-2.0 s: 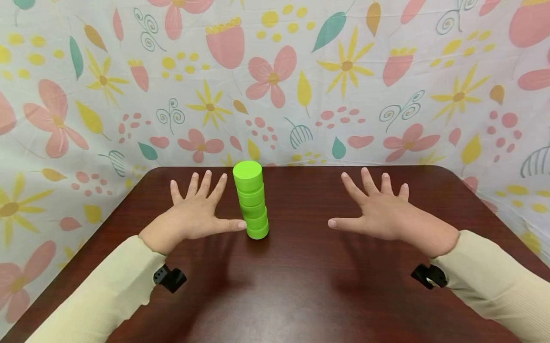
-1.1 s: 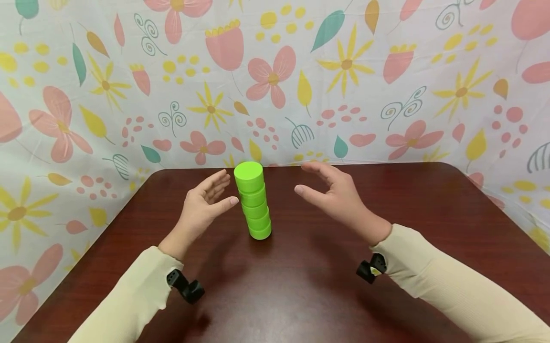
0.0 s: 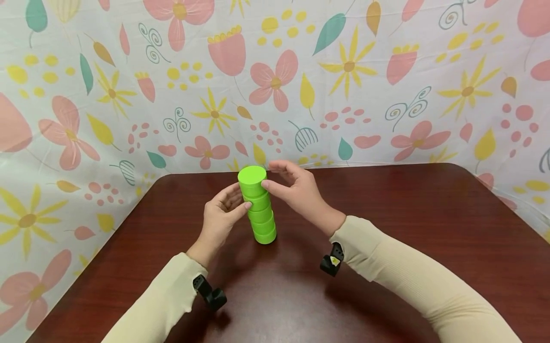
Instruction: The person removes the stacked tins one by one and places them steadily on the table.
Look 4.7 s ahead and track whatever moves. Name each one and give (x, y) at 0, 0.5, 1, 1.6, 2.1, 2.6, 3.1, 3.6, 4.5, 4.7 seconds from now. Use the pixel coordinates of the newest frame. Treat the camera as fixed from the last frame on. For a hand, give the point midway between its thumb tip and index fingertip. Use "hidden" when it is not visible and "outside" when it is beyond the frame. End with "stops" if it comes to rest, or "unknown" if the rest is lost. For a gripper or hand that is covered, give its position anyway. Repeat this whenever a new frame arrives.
round green tin: (253, 181) (252, 181) (253, 182) (254, 181) (255, 176) (271, 169) (286, 179) (291, 195) (295, 221) (296, 224)
right hand: (275, 173) (270, 173) (268, 174) (266, 176) (269, 172) (284, 164) (299, 175) (303, 190) (307, 217) (307, 220)

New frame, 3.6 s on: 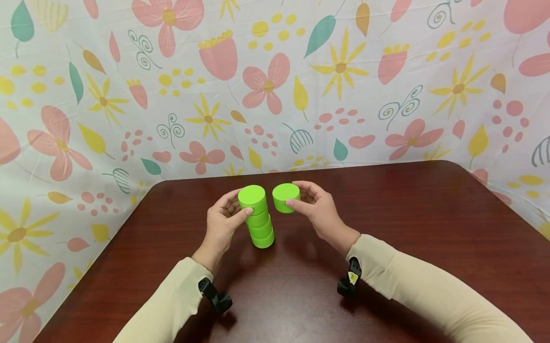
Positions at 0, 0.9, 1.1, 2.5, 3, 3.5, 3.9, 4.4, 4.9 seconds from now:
round green tin: (286, 197) (291, 223) (293, 226) (295, 232) (298, 233) stops
right hand: (299, 193) (303, 219) (303, 222) (306, 228) (308, 230) (309, 232) (310, 233) (314, 226) (305, 202)

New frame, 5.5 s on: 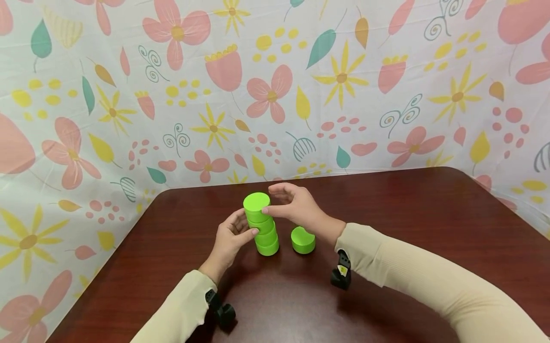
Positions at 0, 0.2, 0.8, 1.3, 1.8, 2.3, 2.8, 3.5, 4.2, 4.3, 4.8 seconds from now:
round green tin: (257, 207) (257, 206) (257, 206) (257, 206) (259, 202) (262, 194) (268, 193) (297, 190) (322, 193) (324, 195) (329, 211)
right hand: (276, 199) (271, 199) (268, 201) (268, 201) (270, 196) (273, 190) (278, 189) (306, 185) (332, 189) (334, 191) (339, 207)

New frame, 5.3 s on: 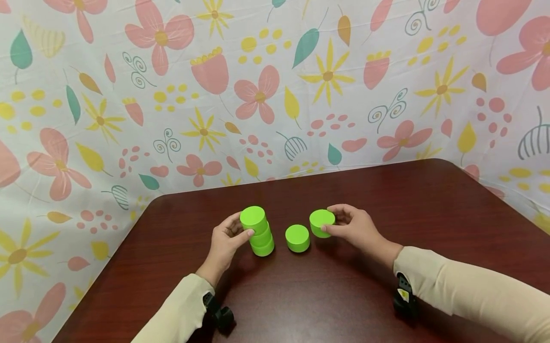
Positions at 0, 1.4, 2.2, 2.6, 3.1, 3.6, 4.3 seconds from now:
round green tin: (322, 223) (324, 235) (326, 239) stops
right hand: (334, 219) (335, 232) (335, 223) (304, 204) (274, 210) (263, 214) (263, 216)

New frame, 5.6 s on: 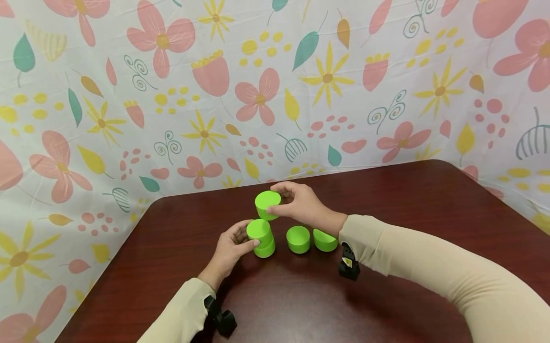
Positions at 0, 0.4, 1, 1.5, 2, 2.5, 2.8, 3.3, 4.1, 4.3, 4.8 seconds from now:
round green tin: (268, 205) (279, 204) (297, 201) (312, 201) (327, 203) (339, 208) (344, 211) (349, 219) (353, 230) stops
right hand: (278, 200) (289, 199) (307, 196) (322, 197) (338, 198) (349, 202) (354, 206) (360, 213) (363, 224) stops

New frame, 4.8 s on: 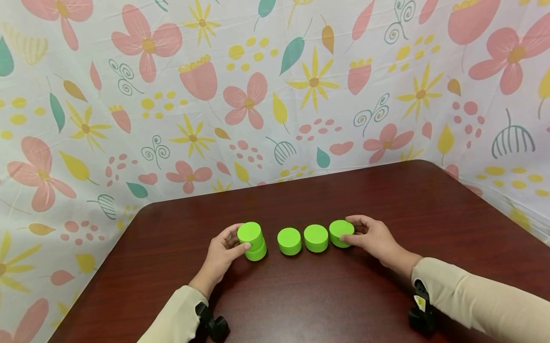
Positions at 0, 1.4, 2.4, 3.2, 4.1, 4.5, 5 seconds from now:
round green tin: (250, 235) (250, 235) (249, 234) (250, 234) (254, 218) (264, 215) (283, 211)
right hand: (352, 228) (290, 212) (259, 227) (258, 229) (263, 213) (273, 210) (293, 206)

